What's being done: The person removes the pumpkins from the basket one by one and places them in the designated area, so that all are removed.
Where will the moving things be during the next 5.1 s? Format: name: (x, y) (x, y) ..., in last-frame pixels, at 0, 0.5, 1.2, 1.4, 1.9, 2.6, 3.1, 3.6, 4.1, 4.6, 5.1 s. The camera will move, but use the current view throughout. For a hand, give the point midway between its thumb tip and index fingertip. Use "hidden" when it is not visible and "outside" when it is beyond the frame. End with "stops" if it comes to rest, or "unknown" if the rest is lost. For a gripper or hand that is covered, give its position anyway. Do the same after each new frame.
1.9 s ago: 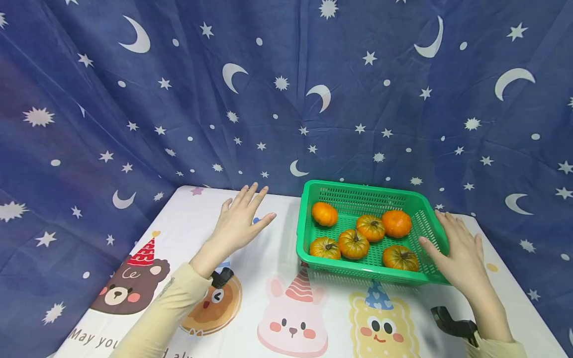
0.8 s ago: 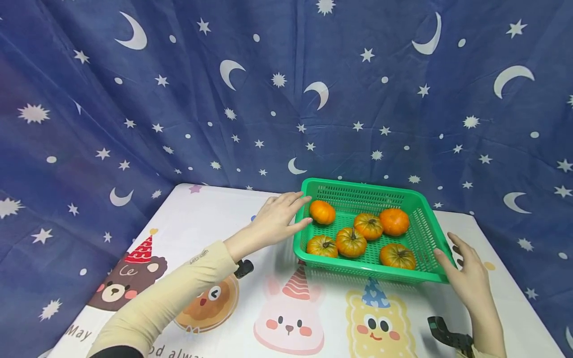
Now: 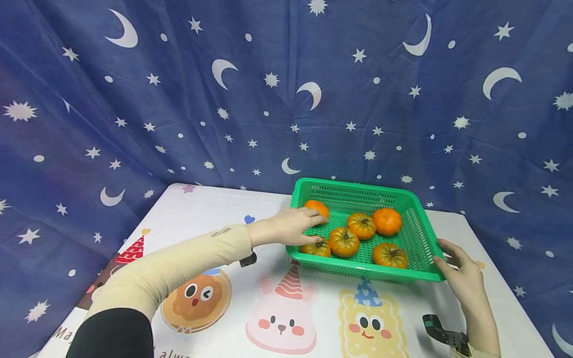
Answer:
small orange pumpkin: (316, 249) (316, 249) (318, 247) (319, 247) (320, 245) (321, 235) (313, 223) (296, 216) (282, 207) (273, 207) (271, 213)
left hand: (324, 231) (322, 245) (319, 247) (320, 246) (322, 247) (323, 235) (315, 224) (298, 217) (284, 209) (274, 208) (272, 214)

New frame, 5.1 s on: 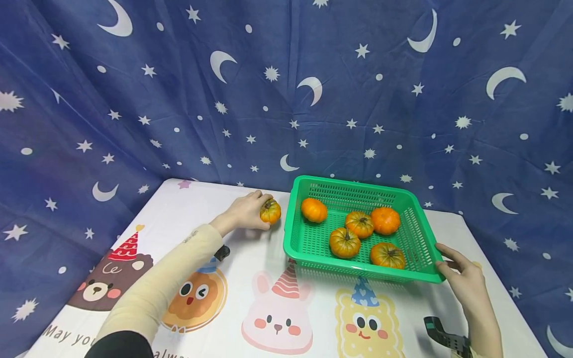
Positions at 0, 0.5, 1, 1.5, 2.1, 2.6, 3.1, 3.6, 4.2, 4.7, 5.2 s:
left hand: (270, 211) (271, 215) (271, 213) (270, 207) (288, 200) (312, 202) (336, 205) (342, 211) (356, 220) (355, 237) (350, 244)

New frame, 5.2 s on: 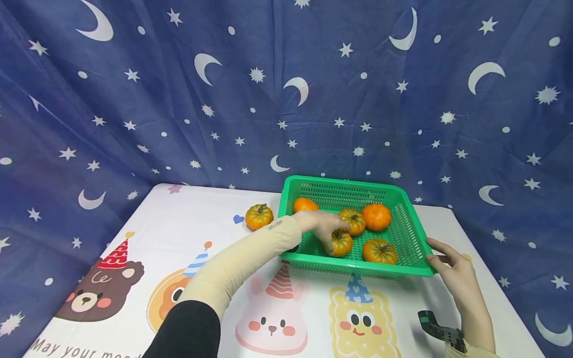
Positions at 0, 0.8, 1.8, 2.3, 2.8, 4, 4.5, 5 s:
small orange pumpkin: (338, 243) (336, 243) (336, 229) (331, 223) (323, 216) (278, 205) (256, 202) (240, 205)
left hand: (341, 242) (338, 245) (338, 229) (333, 225) (324, 218) (281, 206) (259, 203) (243, 206)

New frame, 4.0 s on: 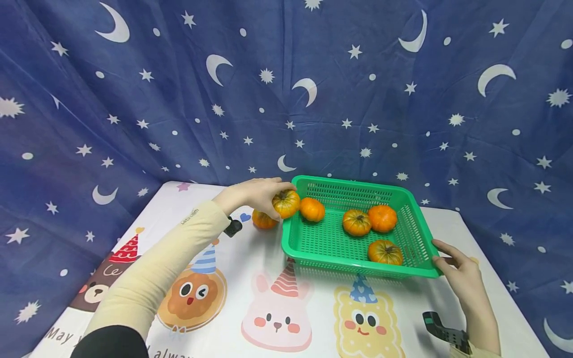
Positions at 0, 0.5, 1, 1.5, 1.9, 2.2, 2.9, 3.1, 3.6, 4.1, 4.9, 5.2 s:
small orange pumpkin: (286, 204) (264, 200) (248, 204) (241, 208) (240, 210) stops
left hand: (288, 205) (266, 202) (250, 204) (244, 208) (241, 210) (242, 211) (242, 211) (242, 211) (242, 208) (239, 205) (254, 193) (266, 190)

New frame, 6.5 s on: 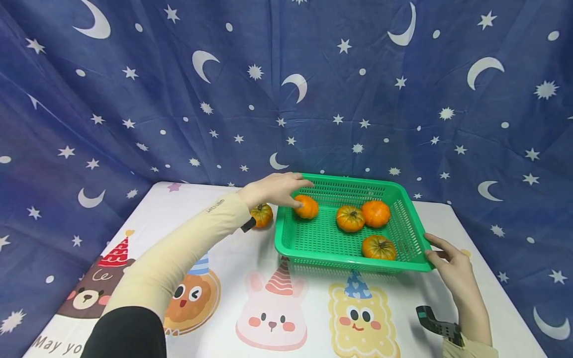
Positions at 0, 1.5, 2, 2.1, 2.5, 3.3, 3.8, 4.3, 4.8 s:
small orange pumpkin: (305, 207) (308, 209) (308, 210) (308, 210) (308, 212) (315, 214) (313, 222) (314, 223) (316, 219)
left hand: (308, 197) (317, 213) (311, 215) (311, 215) (311, 218) (319, 221) (318, 217) (318, 227) (320, 222)

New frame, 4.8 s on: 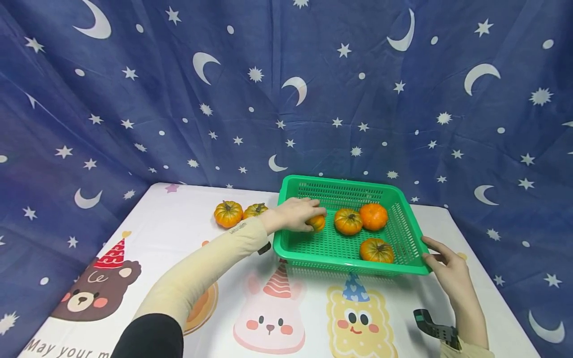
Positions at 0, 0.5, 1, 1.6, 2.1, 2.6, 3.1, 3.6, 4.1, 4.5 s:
small orange pumpkin: (314, 221) (307, 208) (295, 195) (268, 190) (230, 187) (207, 189) (200, 196) (195, 204) (196, 210) (198, 212)
left hand: (319, 224) (312, 210) (300, 194) (272, 189) (233, 182) (207, 182) (196, 188) (189, 195) (189, 202) (190, 205)

